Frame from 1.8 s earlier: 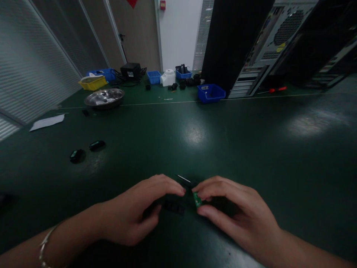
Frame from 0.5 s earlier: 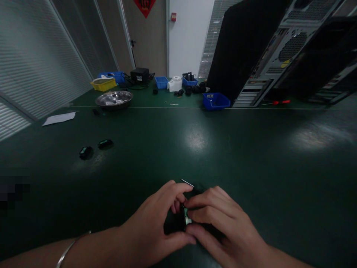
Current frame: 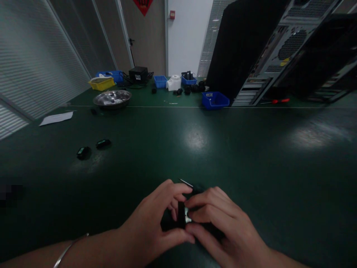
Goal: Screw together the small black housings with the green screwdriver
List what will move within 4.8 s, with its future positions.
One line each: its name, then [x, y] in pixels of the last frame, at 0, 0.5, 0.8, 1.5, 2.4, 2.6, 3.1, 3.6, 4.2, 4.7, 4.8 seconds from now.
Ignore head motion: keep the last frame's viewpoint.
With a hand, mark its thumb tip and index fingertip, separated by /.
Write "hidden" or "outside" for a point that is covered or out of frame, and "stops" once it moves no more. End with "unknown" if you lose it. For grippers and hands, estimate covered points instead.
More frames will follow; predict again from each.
small black housing: [181, 214] [186, 214] [186, 216] [187, 211] [186, 211] [184, 207] [178, 192] [80, 162] [84, 171] stops
small green circuit board: [187, 216] [189, 217] [189, 218] [190, 216] [184, 211] [184, 209] hidden hidden [82, 169] stops
small black housing: [83, 153] [83, 153] [83, 153] [83, 153] [83, 153] [83, 153] [83, 153] [83, 153] [82, 151] [74, 143] [80, 144]
left hand: [194, 243]/[192, 194] [196, 247]/[195, 197] [195, 252]/[200, 206] [191, 229]/[197, 203] [191, 223]/[191, 205] [191, 220]/[191, 202] [176, 194]/[180, 177] [85, 160]/[86, 156] [76, 157]/[85, 153] [80, 148]/[77, 138] [89, 155]/[87, 142]
right hand: [191, 225]/[190, 229] [194, 230]/[191, 231] [194, 228]/[192, 231] [198, 228]/[193, 236] [194, 230]/[188, 222] [194, 231]/[185, 216] [202, 226]/[191, 209] [212, 204]/[199, 201] [208, 203]/[198, 202] [206, 199]/[195, 193] [207, 195]/[196, 189]

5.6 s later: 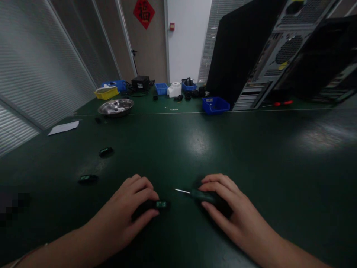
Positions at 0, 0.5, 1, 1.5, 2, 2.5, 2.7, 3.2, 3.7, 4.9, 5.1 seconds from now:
green screwdriver: [203, 196] [199, 191] [199, 188] [198, 202] [200, 202] stops
small black housing: [160, 205] [167, 195] [166, 198] [167, 201] stops
left hand: [154, 207]/[160, 203] [160, 203]/[166, 200] [160, 204]/[165, 203] [163, 208]/[167, 207] [163, 210]/[166, 210] [163, 210]/[166, 211] [163, 210]/[165, 211] [163, 209]/[166, 210] [164, 210]/[166, 210] [163, 214]/[166, 212] [165, 215]/[165, 211]
right hand: [209, 203]/[201, 195] [210, 199]/[200, 187] [212, 194]/[205, 185] [203, 209]/[194, 202] [204, 209]/[195, 204] [201, 217]/[195, 203] [203, 214]/[194, 203] [203, 213]/[194, 205] [203, 213]/[193, 203] [203, 215]/[194, 206] [203, 214]/[195, 205]

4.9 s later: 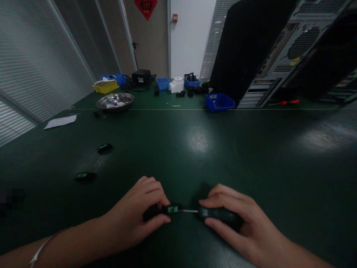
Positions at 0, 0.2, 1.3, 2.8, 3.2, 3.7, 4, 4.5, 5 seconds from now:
green screwdriver: [212, 214] [212, 212] [213, 210] [209, 221] [210, 221] [212, 220] [214, 215] [213, 215] [213, 225]
small black housing: [171, 209] [171, 208] [170, 217] [169, 217] [170, 217] [170, 219] [170, 216] [169, 215] [173, 223]
left hand: [165, 215]/[168, 214] [166, 216]/[167, 213] [167, 224]/[172, 215] [172, 225]/[167, 220] [171, 226]/[166, 220] [173, 236]/[174, 216] [163, 224]/[182, 214] [157, 228]/[176, 214] [169, 228]/[161, 221]
right hand: [209, 218]/[199, 209] [209, 218]/[200, 208] [210, 217]/[200, 205] [208, 231]/[195, 217] [207, 232]/[194, 215] [210, 229]/[200, 218] [212, 225]/[201, 211] [211, 223]/[201, 211] [212, 232]/[202, 224]

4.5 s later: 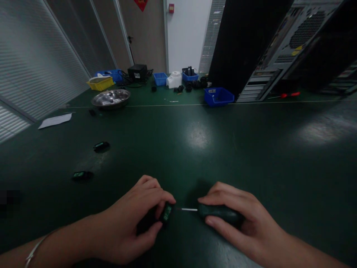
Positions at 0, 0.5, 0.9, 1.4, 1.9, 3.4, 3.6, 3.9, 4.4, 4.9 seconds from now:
green screwdriver: [211, 211] [211, 221] [211, 219] [210, 219] [208, 219] [211, 194] stops
small black housing: [167, 213] [171, 220] [171, 217] [171, 217] [171, 217] [176, 214] [177, 218] [174, 217] [168, 214] [166, 213]
left hand: [154, 226]/[173, 212] [167, 225]/[158, 218] [166, 223]/[158, 217] [166, 222]/[160, 217] [167, 221]/[160, 217] [166, 208]/[175, 212] [166, 212]/[176, 223] [161, 216]/[175, 223] [158, 221]/[164, 221] [158, 219]/[161, 222]
right hand: [209, 220]/[198, 208] [210, 229]/[200, 221] [209, 225]/[201, 221] [209, 227]/[199, 221] [206, 228]/[194, 218] [210, 198]/[201, 188] stops

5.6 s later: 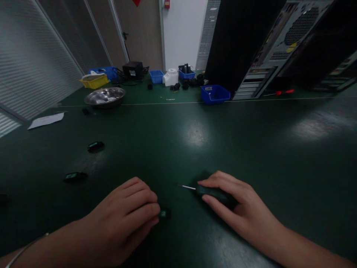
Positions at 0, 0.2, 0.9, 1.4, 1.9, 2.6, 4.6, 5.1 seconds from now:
green screwdriver: [208, 193] [206, 192] [206, 191] [206, 191] [206, 191] [203, 193] [201, 205] [202, 204]
small black housing: [163, 214] [164, 217] [138, 168] [90, 157] stops
small black housing: [95, 147] [95, 147] [95, 147] [95, 147] [93, 144] [155, 200] [165, 214] [165, 211]
left hand: [152, 216]/[162, 218] [154, 223]/[168, 214] [133, 171]/[142, 165] [91, 151]/[92, 156] [92, 142]/[90, 140] [148, 206]/[160, 196] [160, 218]/[168, 212] [159, 217]/[164, 209]
right hand: [206, 197]/[198, 189] [205, 196]/[197, 188] [206, 199]/[197, 186] [206, 199]/[198, 184] [206, 199]/[198, 186] [208, 200]/[199, 182] [204, 212]/[190, 200] [204, 211]/[191, 199]

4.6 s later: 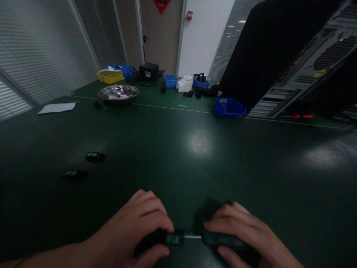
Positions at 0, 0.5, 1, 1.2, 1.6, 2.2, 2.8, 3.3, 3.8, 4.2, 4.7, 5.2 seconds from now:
green screwdriver: [219, 240] [219, 238] [219, 238] [219, 239] [219, 239] [218, 240] [218, 240] [220, 232] [220, 238] [221, 237] [218, 242] [219, 241]
left hand: [165, 244]/[176, 240] [163, 243]/[171, 234] [166, 241]/[171, 238] [166, 240]/[171, 236] [165, 244]/[169, 239] [165, 242]/[168, 238] [164, 243]/[168, 239] [152, 222]/[184, 216] outside/[178, 238] [163, 240]/[175, 234] [169, 244]/[178, 243] [159, 239]/[176, 241]
right hand: [220, 250]/[205, 231] [221, 248]/[206, 229] [222, 250]/[207, 233] [222, 246]/[207, 230] [222, 248]/[206, 229] [220, 252]/[206, 233] [219, 254]/[204, 231] [224, 242]/[209, 223] [225, 248]/[211, 233] [225, 245]/[209, 228] [221, 251]/[205, 233] [220, 249]/[207, 233]

